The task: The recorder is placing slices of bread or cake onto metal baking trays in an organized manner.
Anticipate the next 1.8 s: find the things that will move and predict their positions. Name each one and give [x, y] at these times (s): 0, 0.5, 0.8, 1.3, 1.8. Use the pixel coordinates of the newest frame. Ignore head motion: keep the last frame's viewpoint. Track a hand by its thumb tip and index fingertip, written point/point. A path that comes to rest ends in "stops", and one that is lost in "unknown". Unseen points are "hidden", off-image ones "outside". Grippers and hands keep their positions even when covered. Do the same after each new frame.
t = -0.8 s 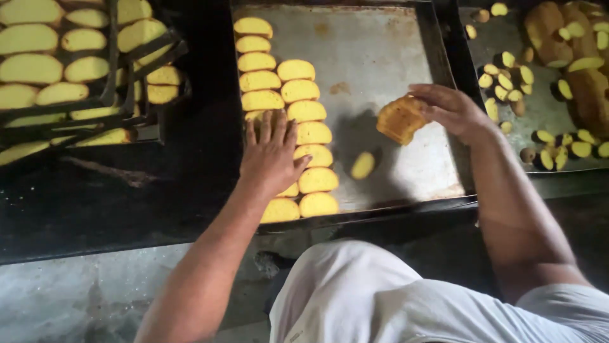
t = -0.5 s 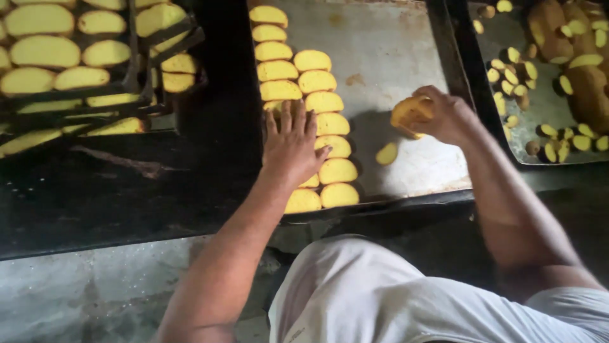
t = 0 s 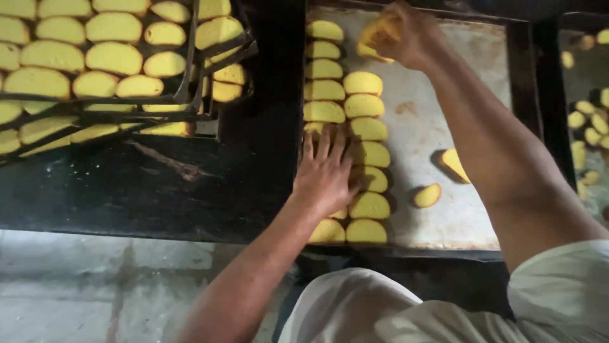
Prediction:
stack of yellow bread slices: [379, 38] [360, 29] outside [392, 33] [413, 113]
right hand: [376, 53]/[386, 15] [359, 40]/[352, 17] [371, 17]/[360, 4] [389, 51]/[387, 28] [412, 126]/[406, 109]

